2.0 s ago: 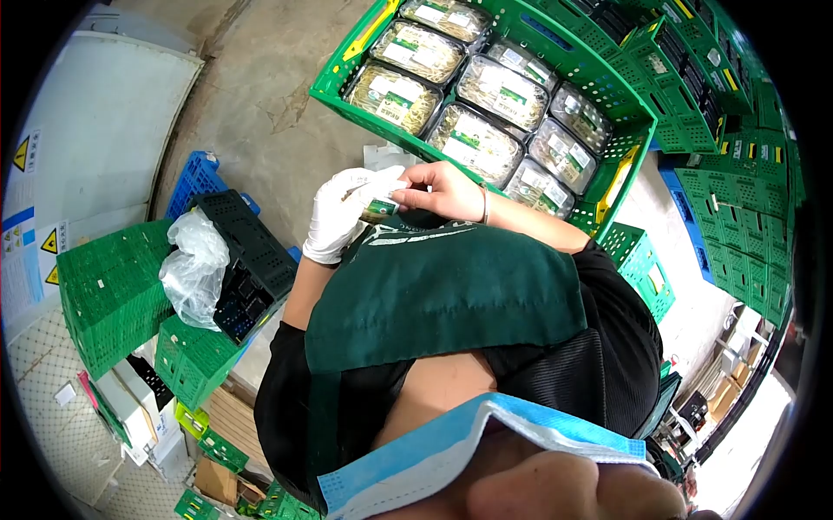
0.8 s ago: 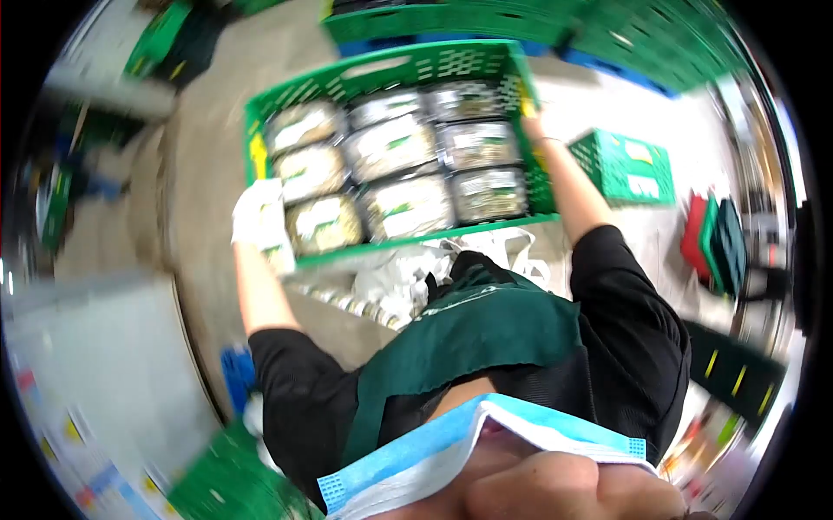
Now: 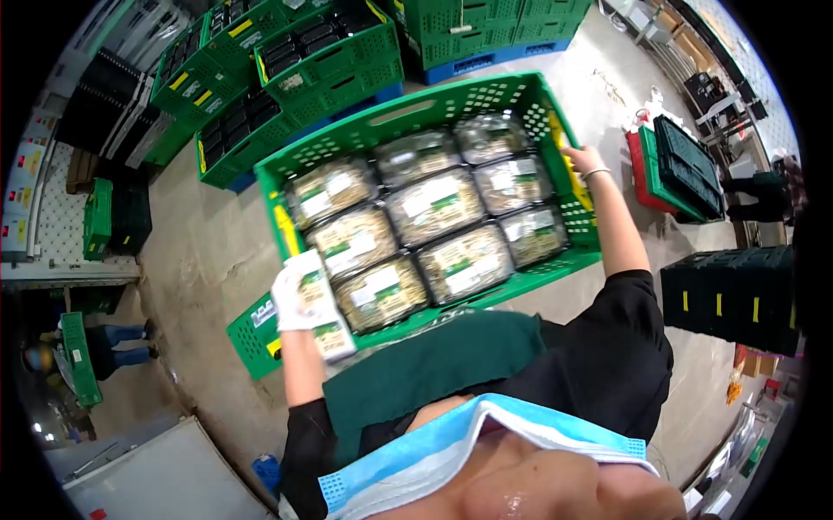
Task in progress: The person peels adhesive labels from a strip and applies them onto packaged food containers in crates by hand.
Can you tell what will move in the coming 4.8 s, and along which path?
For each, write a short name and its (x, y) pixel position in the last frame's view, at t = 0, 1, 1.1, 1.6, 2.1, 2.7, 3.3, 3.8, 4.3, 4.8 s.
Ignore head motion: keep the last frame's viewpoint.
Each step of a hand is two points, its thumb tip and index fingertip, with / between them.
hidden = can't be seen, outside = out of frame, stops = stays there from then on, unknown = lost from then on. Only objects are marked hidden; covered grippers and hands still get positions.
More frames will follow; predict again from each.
strip of adhesive labels: (321, 309) (349, 476) outside (382, 498) (347, 461) (312, 418) (315, 437) (323, 430) (331, 422) (339, 437)
green crate of labeled trays: (427, 214) (543, 148) stops
clear plastic liner bag: hidden hidden hidden (259, 365) (292, 301) (289, 319) (275, 345) (291, 344) (327, 343) (360, 330)
left hand: (299, 273)/(304, 263) (333, 488)/(321, 477) outside (350, 495)/(345, 488) (315, 340)/(286, 330) (269, 391)/(268, 395) (272, 416)/(271, 412) (300, 357)/(276, 345) (310, 389)/(301, 382) (312, 427)/(309, 426)
right hand: (558, 148)/(568, 155) (497, 216)/(490, 203) (456, 281)/(443, 264) (380, 361)/(366, 342) (367, 308)/(337, 294) (361, 293)/(347, 286) (376, 308)/(373, 296) (392, 327)/(393, 318) (446, 324)/(446, 300) (486, 306)/(488, 293)

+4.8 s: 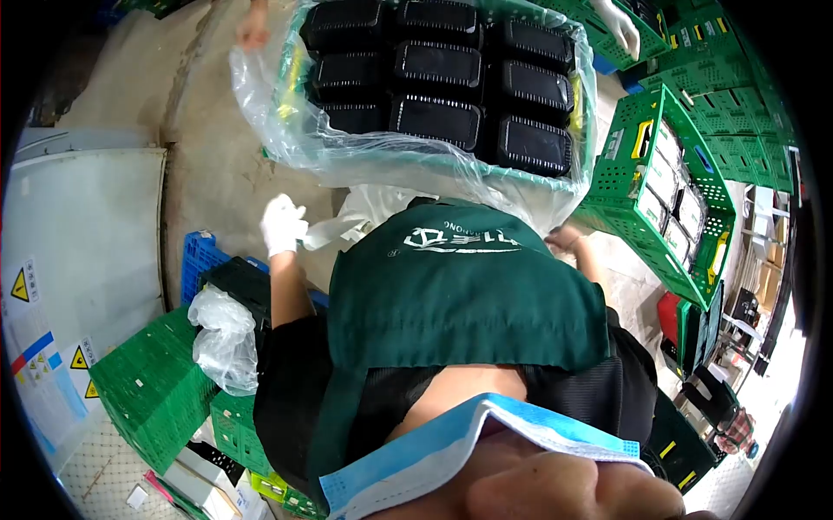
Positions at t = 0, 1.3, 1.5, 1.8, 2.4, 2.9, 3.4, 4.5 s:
strip of adhesive labels: (320, 234) hidden hidden hidden hidden hidden (358, 217) (379, 199)
clear plastic liner bag: (423, 156) (426, 180) stops
black tray of bean sprouts: (534, 144) (534, 144) (534, 144) (534, 144) (534, 144) (534, 144) (534, 144) (518, 137)
left hand: (302, 203)/(299, 199) (368, 148)/(363, 138) (393, 143)/(384, 133) (390, 136)/(370, 129) (351, 180)/(351, 174) (362, 198)/(368, 182) (342, 208)/(346, 198) (368, 174)/(378, 168)
right hand: (542, 238)/(548, 230) (471, 79)/(465, 59) (465, 81)/(453, 43) (456, 85)/(443, 44) (503, 42)/(508, 39) (560, 84)/(558, 45) (569, 127)/(568, 104) (501, 142)/(499, 118)

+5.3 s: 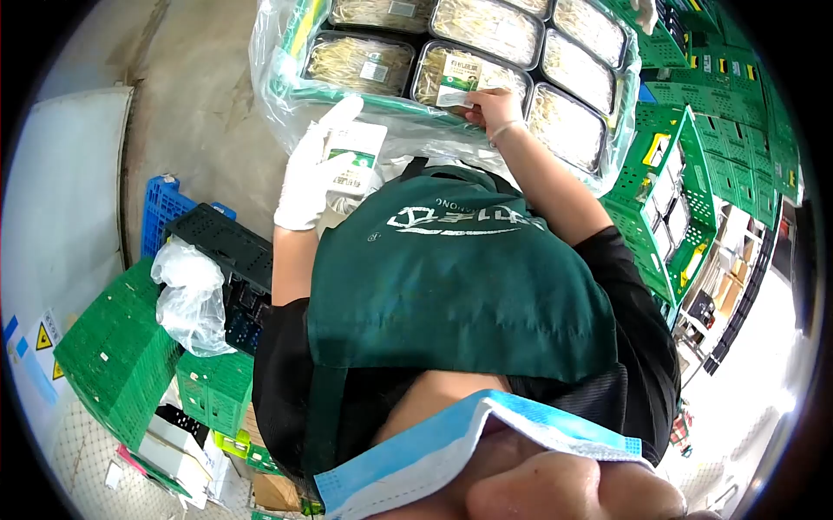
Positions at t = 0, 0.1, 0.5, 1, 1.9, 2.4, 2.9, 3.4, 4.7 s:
strip of adhesive labels: (353, 159) (358, 163) (389, 145) (326, 106) (444, 58) (490, 91) (505, 153) (444, 125) (469, 111)
green and white label: hidden hidden hidden (480, 17) outside hidden hidden hidden hidden
green and white label: hidden hidden hidden hidden hidden hidden (549, 130) (576, 64) (579, 63)
left hand: (347, 143)/(348, 116) (351, 147)/(355, 124) (405, 113)/(407, 107) (317, 103)/(308, 108) (427, 72)/(429, 64) (469, 86)/(469, 77) (507, 136)/(504, 127) (425, 117)/(427, 116) (459, 105)/(459, 101)
right hand: (470, 90)/(470, 92) (465, 97)/(470, 93) (435, 115)/(434, 75) (485, 28)/(485, 28) (587, 31)/(586, 34) (571, 49)/(567, 52) (567, 124)/(571, 124) (573, 87)/(580, 103) (586, 115)/(592, 125)

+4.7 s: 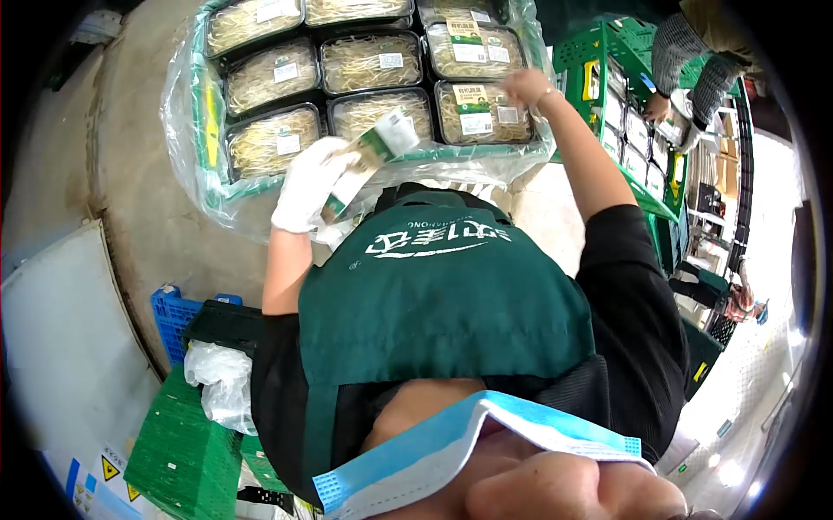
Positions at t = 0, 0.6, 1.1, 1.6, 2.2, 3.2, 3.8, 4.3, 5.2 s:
strip of adhesive labels: (368, 156) (425, 127) (347, 158) (242, 215) (102, 273) (168, 224) (237, 191) (305, 151) (342, 149)
green and white label: hidden (482, 57) (468, 44) hidden hidden hidden hidden hidden hidden
green and white label: hidden hidden hidden hidden hidden hidden hidden (449, 41) (455, 14)
left hand: (356, 156)/(357, 150) (457, 73)/(459, 59) (346, 152)/(326, 132) (235, 190)/(231, 182) (110, 277)/(100, 259) (161, 236)/(163, 231) (228, 190)/(234, 167) (287, 168)/(290, 167) (341, 127)/(342, 101)
right hand: (497, 87)/(507, 93) (499, 40)/(498, 44) (465, 56)/(467, 25) (246, 183)/(241, 168) (345, 8)/(352, 13) (237, 30)/(240, 33) (248, 180)/(246, 159) (459, 48)/(462, 50) (362, 122)/(362, 111)

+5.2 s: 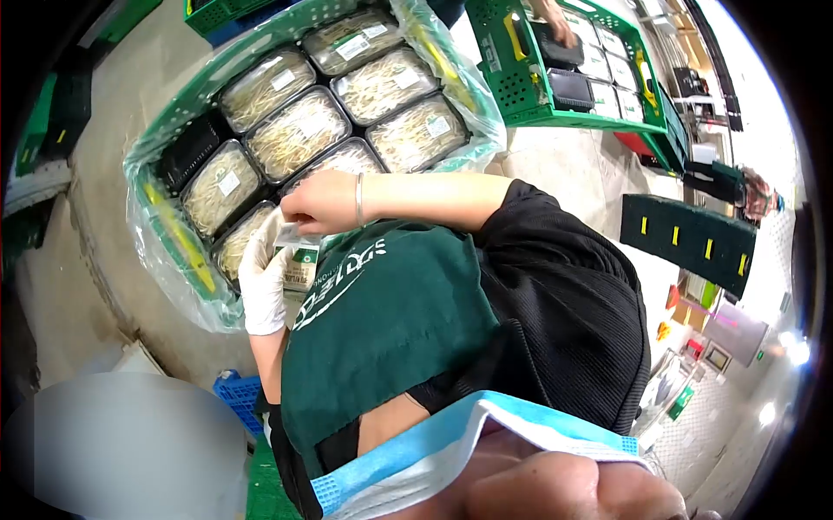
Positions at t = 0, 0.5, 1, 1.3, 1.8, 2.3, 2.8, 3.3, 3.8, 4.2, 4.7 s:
strip of adhesive labels: (299, 264) (295, 283) (243, 300) (264, 286) (293, 289) (251, 303) (264, 301) (265, 303) (230, 310) (246, 302) (228, 315)
green and white label: hidden hidden (378, 84) (330, 124) (330, 124) hidden hidden hidden hidden hidden hidden
green and white label: hidden hidden hidden hidden (315, 232) (404, 136) (364, 186) hidden hidden hidden hidden
green and white label: hidden hidden hidden hidden hidden hidden hidden (273, 241) (259, 93) (240, 110) (240, 110)
left hand: (288, 248)/(278, 219) (290, 262)/(290, 255) (229, 311)/(229, 305) (253, 298)/(244, 279) (281, 290)/(279, 284) (242, 310)/(243, 306) (260, 304)/(252, 287) (258, 305)/(254, 305) (224, 322)/(225, 317) (241, 298)/(235, 279) (224, 318)/(225, 315)
right hand: (303, 233)/(299, 220) (305, 261)/(304, 249) (381, 93)/(391, 98) (306, 188)/(317, 179) (343, 198)/(351, 186) (412, 141)/(424, 144) (270, 283)/(265, 267) (276, 219)/(282, 206) (270, 103)/(280, 109) (255, 282)/(249, 266) (289, 143)/(298, 143)

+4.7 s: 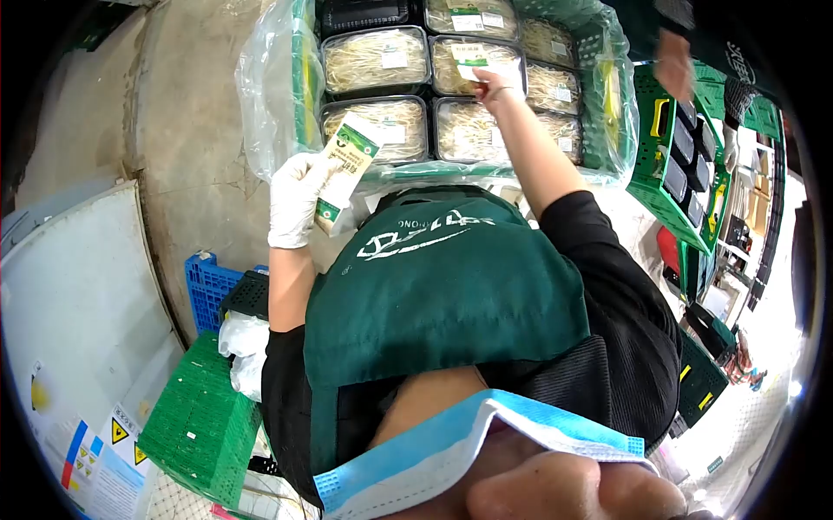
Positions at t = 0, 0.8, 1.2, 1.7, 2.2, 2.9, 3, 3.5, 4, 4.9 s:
strip of adhesive labels: (342, 169) (398, 218) (321, 177) (324, 174) (333, 118) (422, 216) (351, 281) (447, 339) (473, 410) hidden
green and white label: hidden hidden (479, 119) (472, 129) (513, 130) hidden hidden hidden hidden hidden
left hand: (337, 169)/(337, 167) (409, 194)/(400, 189) (302, 182)/(307, 185) (307, 192)/(313, 189) (331, 148)/(331, 133) (324, 302)/(307, 271) (379, 321)/(353, 294) (436, 387)/(432, 378) (523, 372)/(514, 358) (393, 149)/(379, 134)
right hand: (472, 68)/(479, 74) (445, 176)/(449, 163) (483, 131)/(483, 134) (472, 149)/(483, 148) (420, 187)/(428, 142) (411, 204)/(396, 194) (412, 297)/(395, 292) (525, 281)/(515, 271) (533, 357)/(528, 355) (471, 55)/(471, 48)

